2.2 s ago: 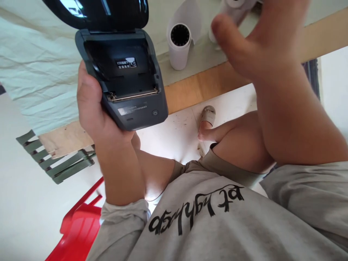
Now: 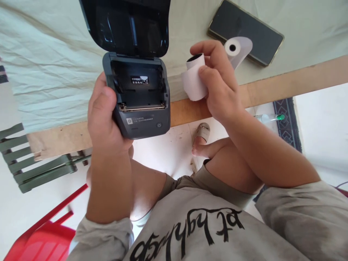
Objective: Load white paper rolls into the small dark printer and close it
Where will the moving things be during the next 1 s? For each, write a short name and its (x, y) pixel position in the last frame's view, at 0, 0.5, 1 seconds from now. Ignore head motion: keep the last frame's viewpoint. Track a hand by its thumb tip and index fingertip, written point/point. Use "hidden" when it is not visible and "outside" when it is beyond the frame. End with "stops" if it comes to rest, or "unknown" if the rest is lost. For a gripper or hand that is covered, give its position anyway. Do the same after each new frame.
left hand: (89, 90)/(127, 67) (96, 82)/(126, 68) (96, 90)/(127, 71)
right hand: (197, 68)/(187, 53) (200, 67)/(187, 54) (188, 86)/(180, 64)

